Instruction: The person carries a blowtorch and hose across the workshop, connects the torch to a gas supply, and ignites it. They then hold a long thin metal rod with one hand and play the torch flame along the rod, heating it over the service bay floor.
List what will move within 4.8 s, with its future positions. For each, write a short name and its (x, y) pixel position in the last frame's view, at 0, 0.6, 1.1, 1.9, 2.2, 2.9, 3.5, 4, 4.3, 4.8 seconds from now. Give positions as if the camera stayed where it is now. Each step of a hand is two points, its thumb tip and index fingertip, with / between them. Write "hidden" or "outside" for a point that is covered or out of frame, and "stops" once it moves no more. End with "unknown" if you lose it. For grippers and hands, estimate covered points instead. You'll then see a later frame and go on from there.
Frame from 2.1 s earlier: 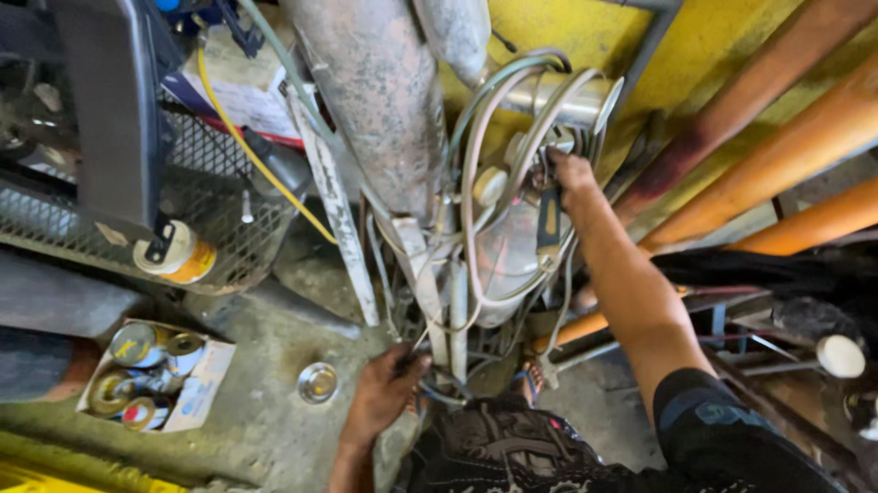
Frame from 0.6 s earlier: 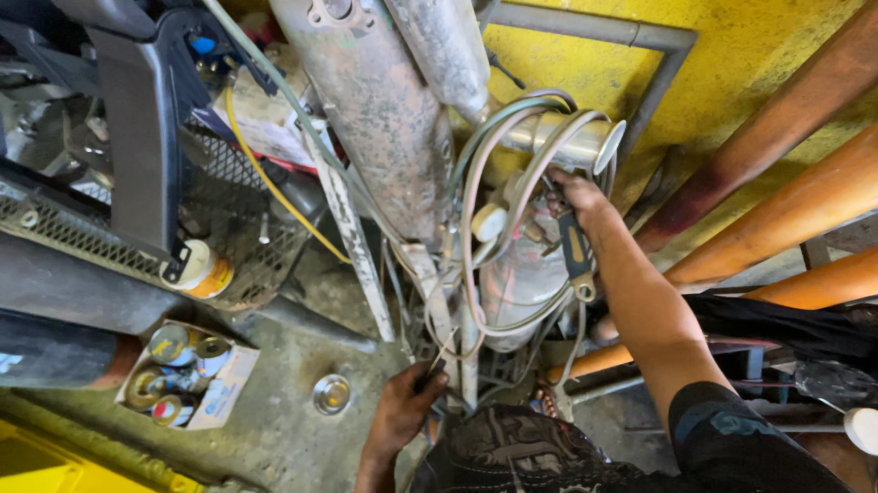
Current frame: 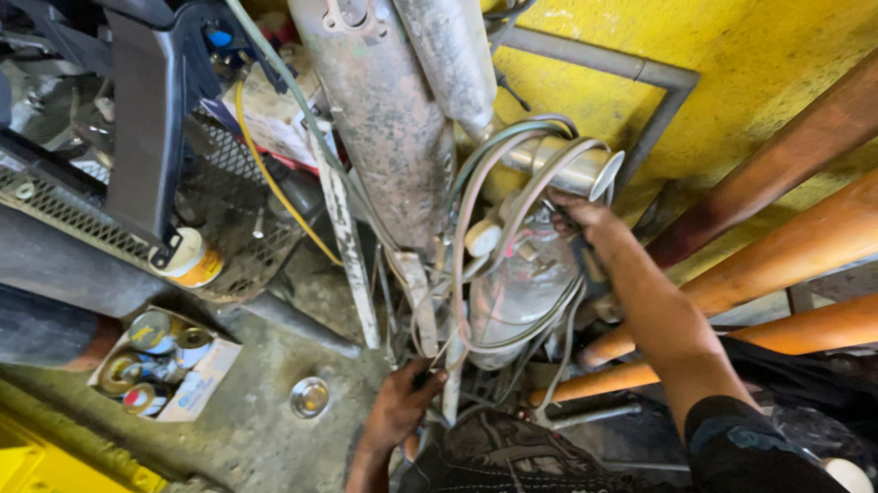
thin metal rod: (440, 353) (535, 297) (611, 252) (507, 264) (496, 289) (554, 287) (552, 305) (545, 301) (548, 293) (473, 256)
adjustable wrench with dark handle: (584, 257) (573, 258) (585, 294) (589, 270) (583, 272) (568, 278) (584, 230) (581, 219) (579, 208) (556, 243)
left hand: (443, 376)/(440, 370) (463, 366)/(454, 366) (616, 284)/(610, 267) (505, 286)/(510, 277) (498, 302)/(501, 301) (545, 294)/(529, 301) (530, 311)/(530, 305) (522, 305)/(527, 295) (528, 292)/(528, 287) (466, 285)/(463, 283)
right hand: (543, 187)/(541, 198) (531, 183)/(527, 193) (544, 232)/(541, 238) (596, 291)/(613, 264) (585, 278)/(614, 263) (579, 272)/(607, 276) (591, 238)/(600, 213) (588, 229)/(587, 205) (584, 216)/(587, 188) (577, 220)/(591, 189)

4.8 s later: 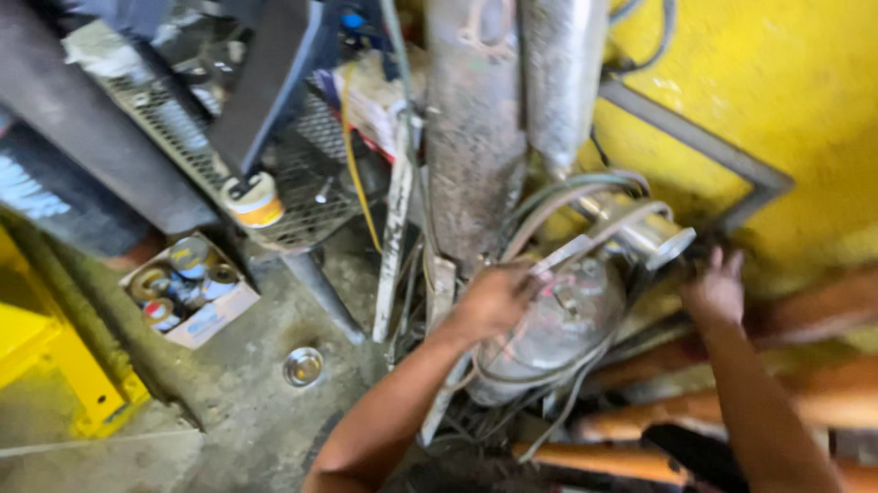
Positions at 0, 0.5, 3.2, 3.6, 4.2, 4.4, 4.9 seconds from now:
thin metal rod: (560, 255) (514, 221) (594, 364) (562, 364) (559, 363) (573, 378) (561, 380)
left hand: (542, 281)/(537, 280) (521, 238)/(552, 229) unknown
right hand: (672, 262)/(700, 234) (522, 304)/(523, 286) (561, 405)/(554, 404) (542, 411)/(536, 407) (545, 414)/(537, 408) (554, 428)/(547, 420) (545, 435)/(538, 425)

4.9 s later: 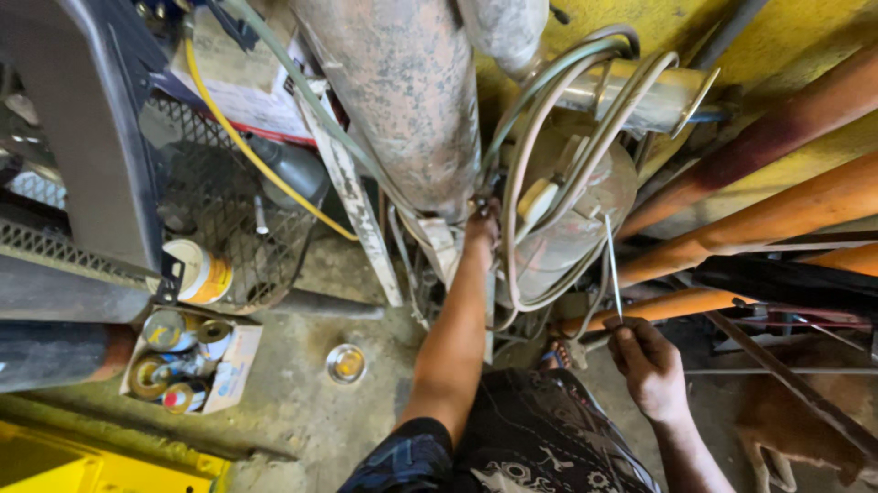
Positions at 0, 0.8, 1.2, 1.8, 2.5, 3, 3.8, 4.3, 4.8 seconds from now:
brass blowtorch: (486, 208) (486, 208) (486, 208) (486, 208) (499, 194) (530, 139) (624, 441) outside outside
long twin gas hose: (576, 171) (576, 171) (575, 171) (596, 170) (599, 158) (560, 227) (556, 324) (515, 302) (509, 292)
thin metal rod: (613, 270) (339, 257) hidden hidden hidden (353, 211) hidden hidden hidden
left hand: (499, 189)/(502, 199) (361, 247)/(388, 252) (353, 276)/(374, 280) (381, 302)/(390, 304) (521, 172)/(508, 163) (470, 163)/(441, 137) (560, 396)/(580, 389) (534, 446)/(530, 436) (562, 419)/(545, 423)
right hand: (623, 333)/(609, 326) (476, 209)/(478, 205) (518, 111)/(516, 101) (658, 49)/(665, 27) (701, 77)/(711, 48) (836, 140)/(828, 128) (587, 480)/(572, 432) outside outside

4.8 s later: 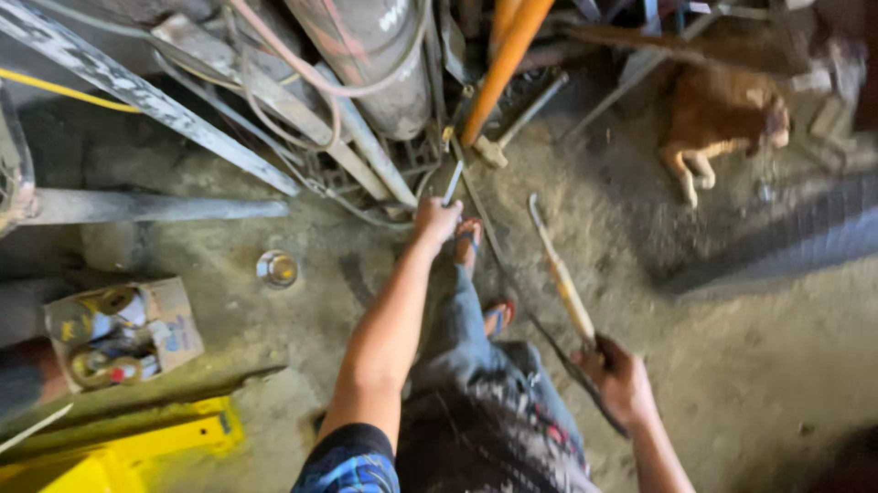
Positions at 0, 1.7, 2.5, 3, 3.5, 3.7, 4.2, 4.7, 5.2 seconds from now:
brass blowtorch: (565, 288) hidden hidden (560, 271) (640, 347) (656, 322) (807, 385) outside outside
long twin gas hose: (364, 93) hidden hidden outside outside outside outside outside outside
thin metal rod: hidden hidden hidden hidden (494, 193) (608, 123) outside outside outside
small silver spanner: (454, 175) (459, 148) outside (29, 175) (29, 175) (29, 175) (29, 175) hidden hidden
left hand: (467, 198)/(457, 211) (464, 158)/(468, 152) outside (195, 208)/(109, 184) (519, 218)/(514, 197) (601, 166)/(588, 148) outside outside outside

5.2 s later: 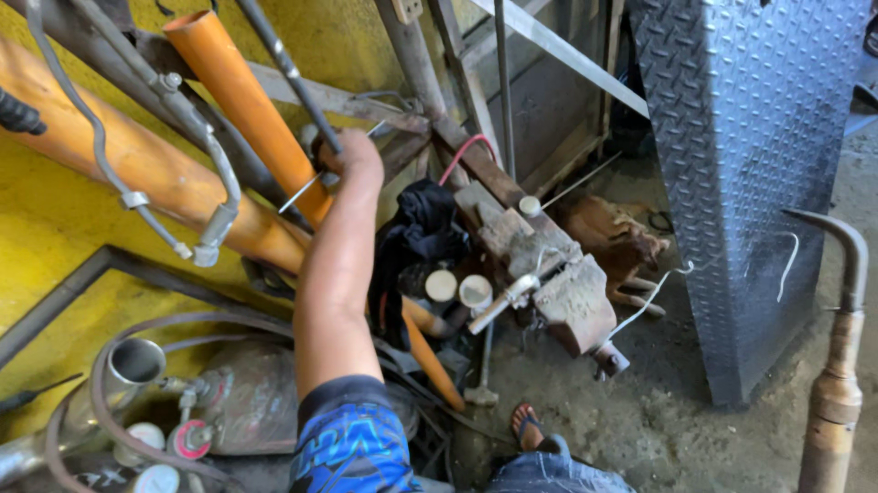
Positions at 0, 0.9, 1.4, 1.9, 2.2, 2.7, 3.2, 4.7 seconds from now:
brass blowtorch: (837, 383) (768, 339) (643, 402) (644, 470) outside outside (645, 455) outside
long twin gas hose: (123, 404) (188, 465) outside outside outside outside outside outside
thin metal rod: (327, 171) (338, 432) outside (479, 481) (515, 492) (501, 473) (506, 458) (545, 449)
yellow lighter: (324, 148) (368, 385) (431, 475) (476, 463) (499, 472) (492, 447) (491, 425) (520, 411)
left hand: (350, 136)/(348, 140) (355, 380)/(345, 381) (412, 488)/(422, 474) (442, 434)/(490, 445) (492, 451)/(503, 437) (460, 409)/(512, 433) (455, 402)/(486, 408) (485, 382)/(535, 386)
right hand: (782, 355)/(799, 345) (801, 463)/(808, 441) outside/(741, 488) outside outside outside outside outside

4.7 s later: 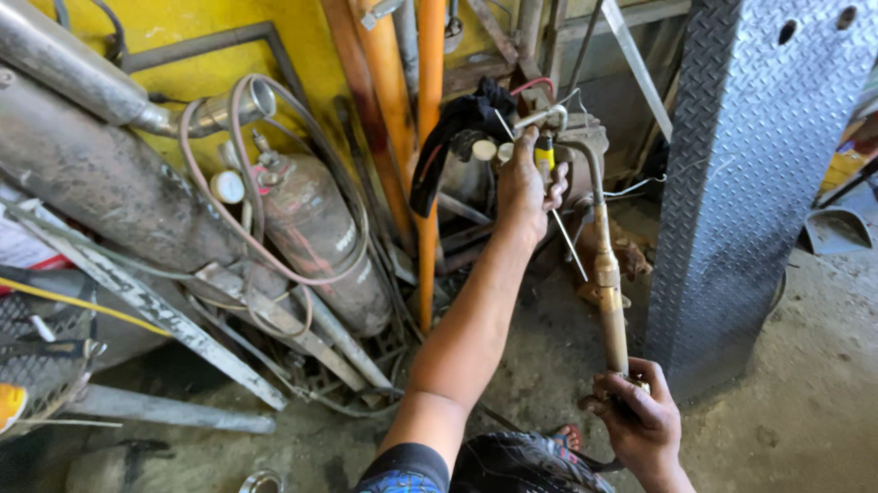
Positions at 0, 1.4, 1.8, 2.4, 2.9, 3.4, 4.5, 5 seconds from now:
brass blowtorch: (608, 277) (628, 261) (635, 238) (628, 226) (624, 231) (618, 232) (563, 307) (582, 301)
long twin gas hose: (281, 219) (274, 217) (269, 218) (271, 219) (306, 254) (323, 258) (281, 255) (299, 245)
thin metal rod: (543, 199) (567, 234) (551, 244) (561, 152) (584, 269) (586, 235) (428, 199) (480, 242)
yellow lighter: (543, 155) (558, 179) (548, 209) (569, 109) (597, 248) (595, 219) (422, 219) (480, 212)
left hand: (531, 130)/(555, 152) (549, 167)/(570, 185) (531, 188)/(562, 213) (557, 91)/(580, 117) (585, 231)/(611, 251) (630, 217)/(624, 232) (447, 220)/(437, 220) (460, 181)/(502, 212)
right hand: (589, 399)/(601, 379) (593, 373)/(608, 352) (603, 362)/(616, 341) (594, 353)/(610, 328) (621, 335)/(622, 324) (661, 319)/(651, 284) (582, 430)/(596, 405) (611, 423)/(615, 400)

